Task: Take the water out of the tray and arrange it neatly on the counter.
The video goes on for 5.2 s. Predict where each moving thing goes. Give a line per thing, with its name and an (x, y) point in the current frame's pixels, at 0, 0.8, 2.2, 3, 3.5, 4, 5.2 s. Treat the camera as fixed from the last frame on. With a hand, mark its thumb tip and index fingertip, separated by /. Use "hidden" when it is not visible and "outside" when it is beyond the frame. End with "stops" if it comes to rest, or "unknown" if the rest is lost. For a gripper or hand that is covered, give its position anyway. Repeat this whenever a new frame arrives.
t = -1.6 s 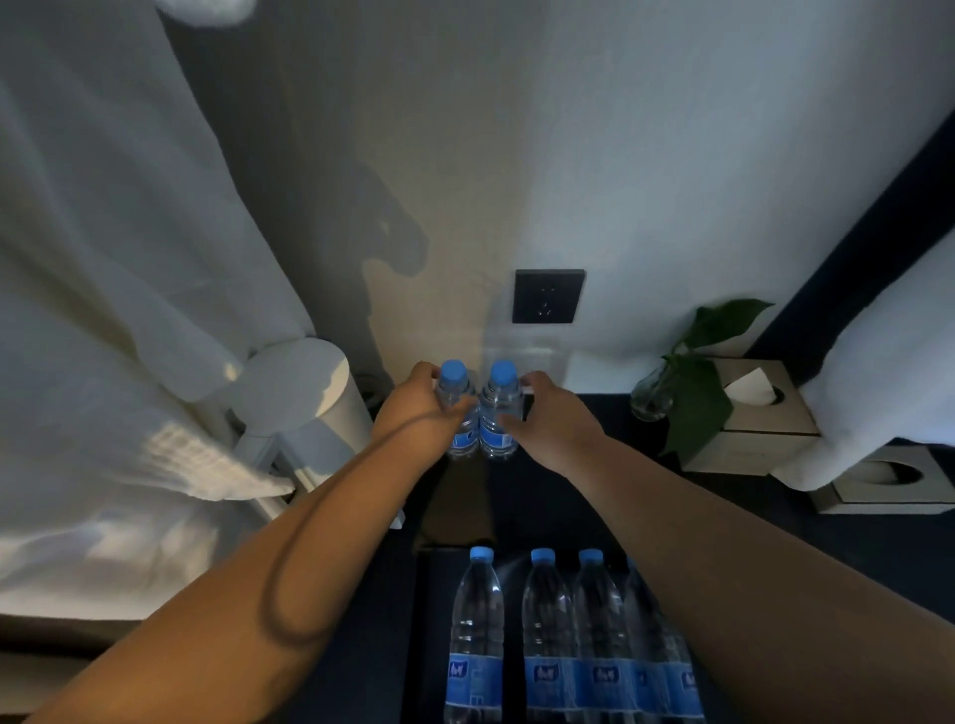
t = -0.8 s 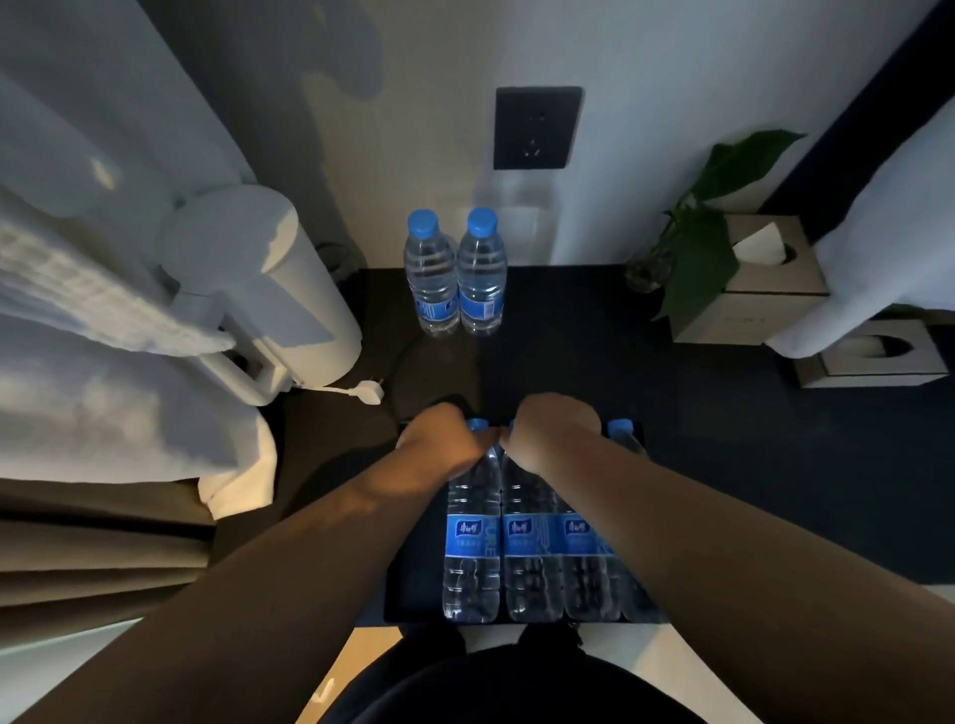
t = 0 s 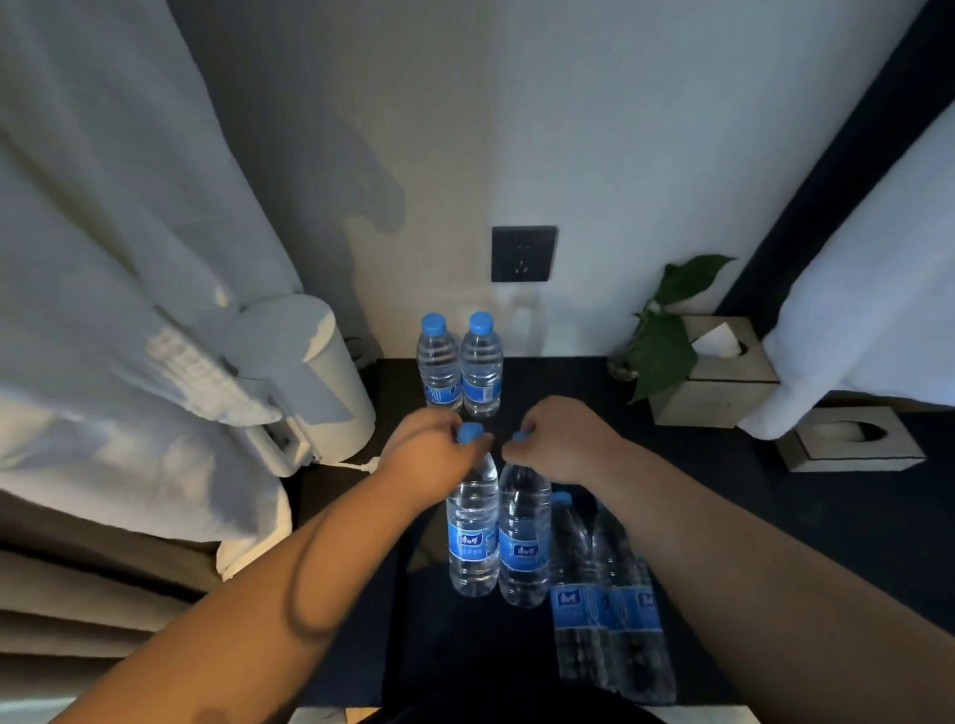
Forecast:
clear water bottle with blue cap: (480, 366) (480, 366) (480, 366) (480, 366) (480, 366) (480, 366) (477, 344)
clear water bottle with blue cap: (473, 515) (448, 412) (431, 393) stops
clear water bottle with blue cap: (524, 524) (532, 380) (518, 360) stops
clear water bottle with blue cap: (575, 593) (575, 593) (575, 593) (580, 588) (550, 550) (499, 429) (480, 405)
clear water bottle with blue cap: (631, 602) (631, 602) (631, 602) (632, 593) (596, 535) (545, 427) (529, 405)
left hand: (488, 436)/(462, 451) (451, 371)/(434, 379) (508, 498)/(486, 508) (565, 492)/(541, 515) (541, 464)/(515, 471) (510, 382)/(481, 378) (440, 333)/(435, 308)
right hand: (505, 449)/(530, 458) (526, 345)/(535, 341) (589, 486)/(607, 493) (583, 504)/(610, 512) (565, 457)/(596, 461) (536, 388)/(557, 386) (468, 325)/(474, 307)

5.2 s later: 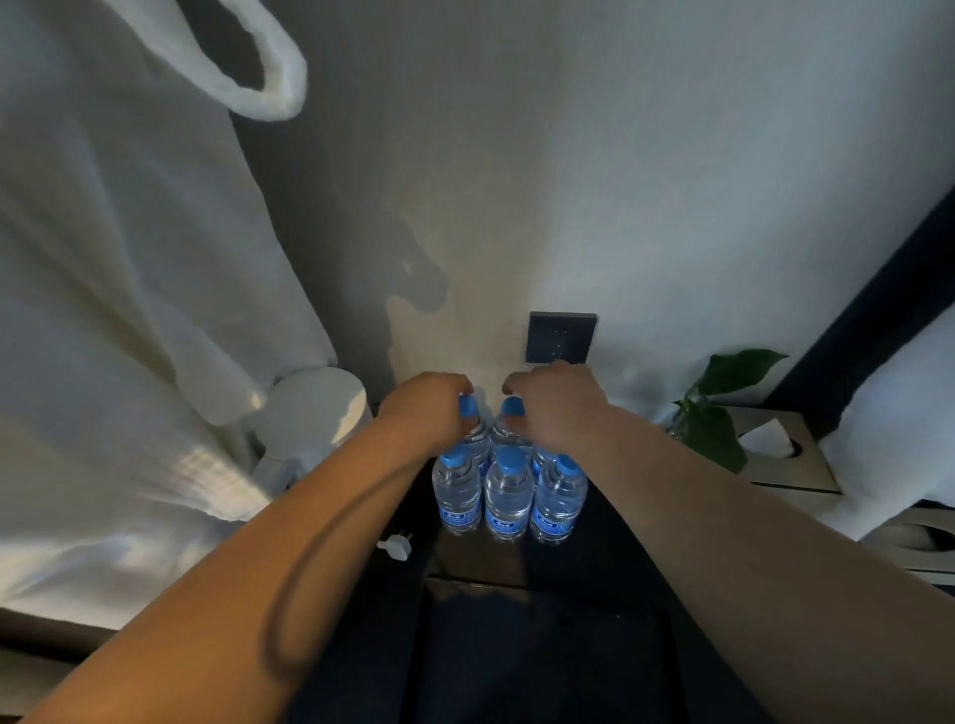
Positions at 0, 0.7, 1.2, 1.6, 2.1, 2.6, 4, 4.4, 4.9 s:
clear water bottle with blue cap: (473, 433) (469, 415) (473, 410) stops
left hand: (472, 416)/(468, 388) (474, 381)/(472, 370) (462, 381)/(476, 370) (473, 380)/(469, 363) (467, 376)/(467, 371) (469, 376)/(459, 380) (474, 376)/(465, 378) (474, 374)/(467, 374) (478, 375)/(467, 371)
right hand: (502, 410)/(508, 389) (507, 379)/(514, 376) (519, 380)/(516, 375) (518, 385)/(518, 379) (508, 379)/(519, 374) (503, 378)/(521, 369) stops

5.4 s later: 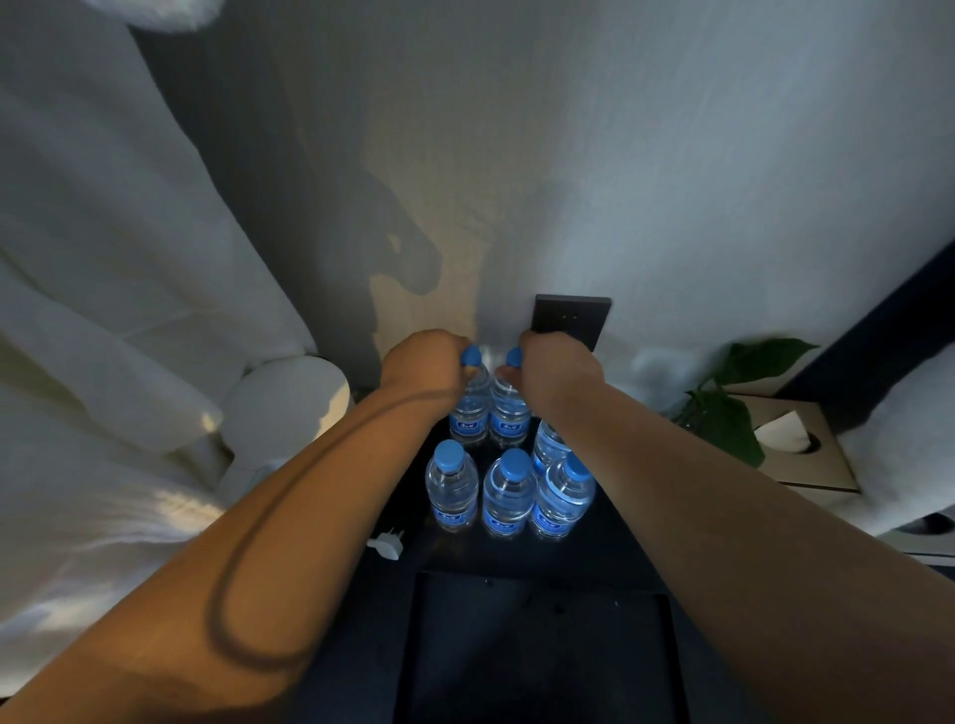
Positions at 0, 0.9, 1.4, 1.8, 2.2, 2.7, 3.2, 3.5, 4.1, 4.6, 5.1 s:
clear water bottle with blue cap: (470, 400) (478, 429) stops
clear water bottle with blue cap: (548, 442) (560, 425) (560, 409) (562, 405) (565, 407) (568, 408) (568, 409) (569, 409) (572, 411) (571, 436) (571, 436)
left hand: (474, 366)/(465, 356) (512, 366)/(521, 342) (506, 367)/(519, 349) (504, 367)/(518, 343) (504, 377)/(516, 339) (510, 380)/(517, 339) (519, 381)/(518, 341) (516, 383)/(519, 339) (512, 383)/(515, 344) (472, 383)/(464, 353) (457, 471)/(458, 440)
right hand: (501, 362)/(526, 355) (553, 377)/(568, 372) (555, 371)/(570, 361) (566, 371)/(574, 366) (559, 363)/(578, 358) (575, 370)/(576, 358) (566, 366)/(578, 356) (575, 365)/(579, 354) (570, 367)/(577, 356) (562, 390)/(559, 398) (500, 475)/(517, 454)

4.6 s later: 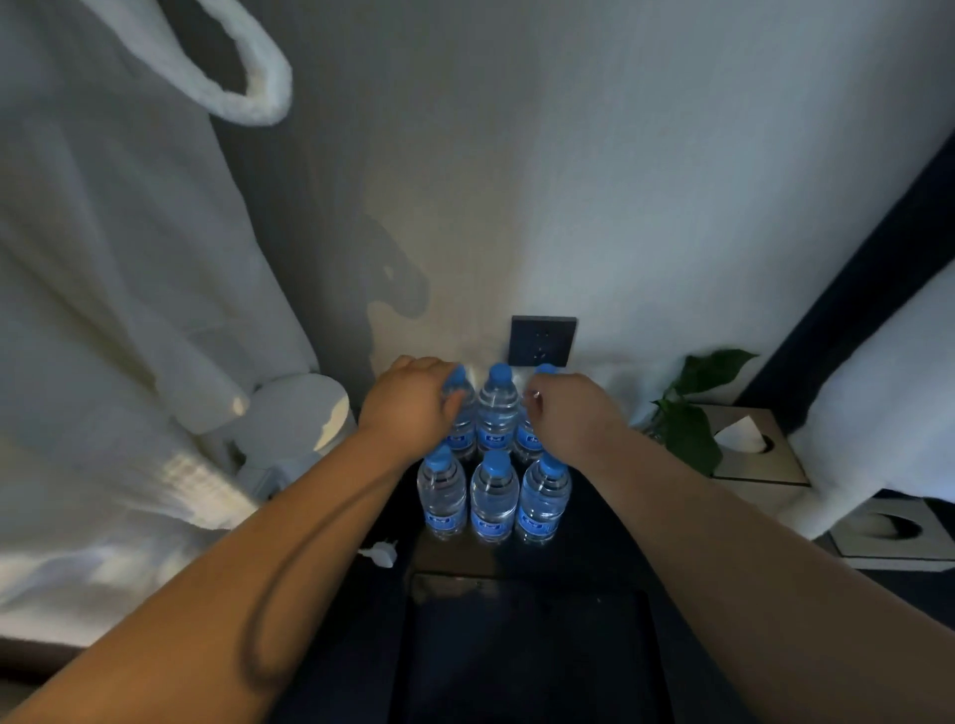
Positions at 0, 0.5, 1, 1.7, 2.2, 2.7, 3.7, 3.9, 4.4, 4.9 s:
clear water bottle with blue cap: (443, 493) (444, 496) (447, 483) (454, 460) stops
clear water bottle with blue cap: (494, 496) (493, 499) (492, 487) (499, 464) (497, 461) stops
left hand: (458, 393)/(451, 368) (446, 471)/(447, 445) (446, 451)/(446, 431) (455, 425)/(454, 408) stops
right hand: (537, 397)/(536, 405) (485, 473)/(499, 455) (488, 451)/(498, 437) (490, 423)/(513, 405) (489, 424)/(504, 409) (486, 423)/(513, 413) (487, 415)/(502, 402) (491, 414)/(504, 402) stops

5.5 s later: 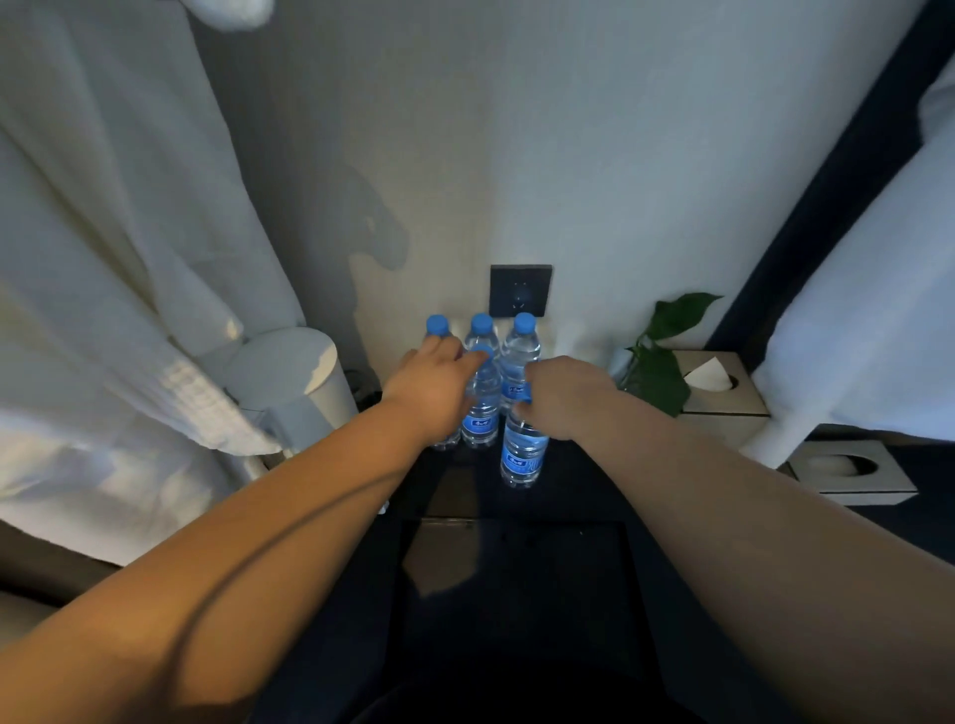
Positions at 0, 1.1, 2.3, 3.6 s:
clear water bottle with blue cap: (524, 442) (527, 411) (520, 401) (519, 402)
left hand: (472, 396)/(479, 347) (479, 405)/(474, 349) (472, 403)/(476, 348) (443, 401)/(478, 343)
right hand: (514, 400)/(536, 390) (531, 372)/(534, 355) (533, 367)/(525, 339) (532, 372)/(523, 340)

